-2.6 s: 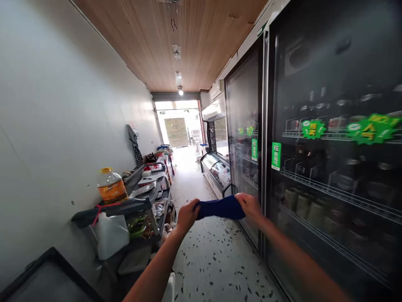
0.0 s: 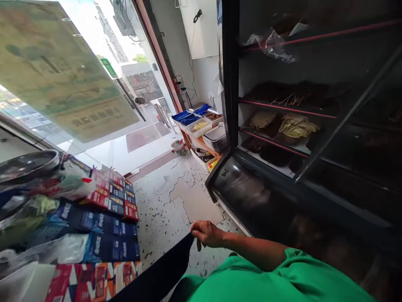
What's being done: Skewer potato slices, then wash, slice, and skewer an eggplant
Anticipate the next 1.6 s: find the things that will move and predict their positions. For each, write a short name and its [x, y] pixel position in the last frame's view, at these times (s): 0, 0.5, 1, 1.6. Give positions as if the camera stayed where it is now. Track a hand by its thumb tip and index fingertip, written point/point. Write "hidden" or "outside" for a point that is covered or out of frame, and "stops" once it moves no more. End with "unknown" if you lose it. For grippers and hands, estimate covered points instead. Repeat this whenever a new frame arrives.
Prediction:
blue cloth: [157, 277] [128, 174] [159, 127] [179, 111]
right hand: [193, 235]/[189, 235] [162, 164]/[162, 166] [178, 126]/[178, 129] [189, 112]/[190, 116]

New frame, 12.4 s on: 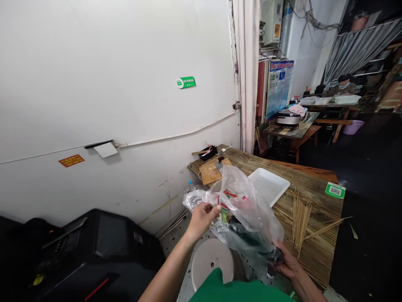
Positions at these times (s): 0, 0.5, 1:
translucent plastic bag: [242, 214] [232, 225] [242, 212]
dark eggplant: [248, 238] [238, 251] [243, 233]

